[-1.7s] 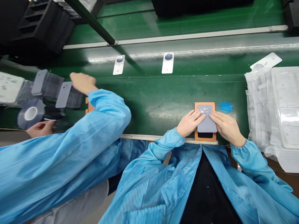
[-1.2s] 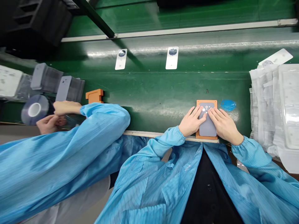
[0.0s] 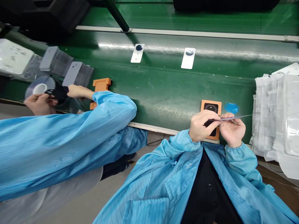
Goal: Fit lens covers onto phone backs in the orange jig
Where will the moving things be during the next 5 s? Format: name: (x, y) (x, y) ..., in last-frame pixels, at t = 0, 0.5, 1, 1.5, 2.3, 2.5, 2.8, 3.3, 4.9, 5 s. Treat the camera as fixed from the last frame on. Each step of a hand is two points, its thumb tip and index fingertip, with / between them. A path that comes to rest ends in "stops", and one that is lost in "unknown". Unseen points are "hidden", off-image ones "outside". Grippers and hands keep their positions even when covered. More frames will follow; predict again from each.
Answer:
white phone back: (228, 118) (232, 88) (267, 59) stops
white phone back: (188, 58) (188, 58) hidden hidden (193, 114) (188, 115) (186, 111) (188, 110) (205, 110) (205, 110)
round lens cover: hidden hidden hidden hidden outside (275, 122) (210, 109) (210, 109) (214, 110) (214, 110)
left hand: (223, 122)/(221, 121) (217, 90)/(213, 94) unknown
right hand: (232, 119)/(235, 117) (221, 91)/(224, 89) (217, 119)/(216, 116) outside outside (278, 121)/(278, 113) (212, 115)/(207, 113) (210, 117)/(205, 114) (211, 110)/(209, 110) (213, 110)/(210, 111)

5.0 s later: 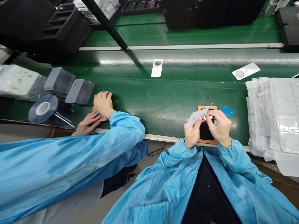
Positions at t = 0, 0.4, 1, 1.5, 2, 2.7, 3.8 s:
white phone back: (199, 116) (202, 117) (194, 110) (210, 121) (209, 121) (208, 125) (229, 117)
left hand: (200, 119)/(205, 118) (203, 121)/(205, 115) (190, 112)/(193, 108) (205, 126)/(213, 120) (201, 124)/(208, 120) (200, 125)/(206, 119) (213, 121)/(210, 119)
right hand: (208, 115)/(205, 116) (209, 114)/(206, 115) (226, 109)/(225, 110) (224, 123)/(220, 116) (219, 125)/(210, 120) (213, 125)/(208, 115) (230, 119)/(231, 116)

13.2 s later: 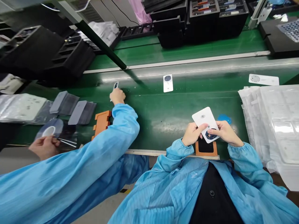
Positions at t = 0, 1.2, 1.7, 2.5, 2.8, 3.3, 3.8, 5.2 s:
white phone back: (206, 124) (205, 120) (208, 120) (205, 133) (206, 133) (205, 133) (205, 134) (233, 82)
white phone back: (168, 83) (168, 83) (168, 83) (168, 83) (168, 83) (168, 83) (168, 83) (193, 77)
left hand: (208, 125)/(207, 130) (204, 124)/(207, 118) (207, 126)/(209, 120) (199, 138)/(206, 129) (200, 136)/(206, 131) (199, 135)/(205, 131) (198, 141)/(204, 134) (197, 83)/(191, 73)
right hand: (207, 132)/(206, 132) (214, 120)/(211, 120) (213, 119)/(210, 119) (217, 132)/(213, 127) (213, 134)/(206, 130) (213, 134)/(204, 130) (214, 139)/(205, 127) outside

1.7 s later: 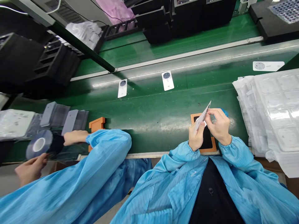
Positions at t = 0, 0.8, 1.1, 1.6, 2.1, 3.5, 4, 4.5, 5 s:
white phone back: (202, 117) (200, 130) (202, 130) (202, 129) (202, 131) (225, 73) stops
white phone back: (168, 80) (168, 80) (168, 80) (168, 80) (168, 80) (185, 72) (192, 68) (168, 105) (163, 118)
round lens cover: hidden hidden hidden hidden hidden hidden outside (237, 127) (200, 122)
left hand: (203, 123)/(205, 116) (196, 135)/(202, 126) (197, 133)/(203, 127) (197, 131)/(202, 127) (196, 138)/(202, 131) (190, 78)/(183, 68) (192, 77)/(188, 71) (170, 98)/(173, 101) (167, 115)/(166, 112)
right hand: (208, 115)/(206, 115) (214, 127)/(209, 123) (210, 129)/(203, 127) (210, 130)/(201, 126) (212, 135)/(201, 123) outside outside (231, 130)/(230, 126) (206, 127)/(198, 124)

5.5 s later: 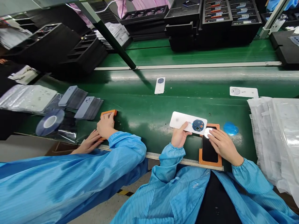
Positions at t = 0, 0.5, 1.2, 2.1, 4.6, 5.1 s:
white phone back: (188, 123) (206, 128) (204, 125) (209, 129) hidden hidden
left hand: (188, 122)/(185, 117) (205, 129)/(207, 128) (203, 126)/(204, 123) (208, 132)/(211, 126) unknown
right hand: (211, 141)/(207, 137) (212, 129)/(210, 127) (210, 131)/(209, 127) (217, 127)/(214, 127) unknown

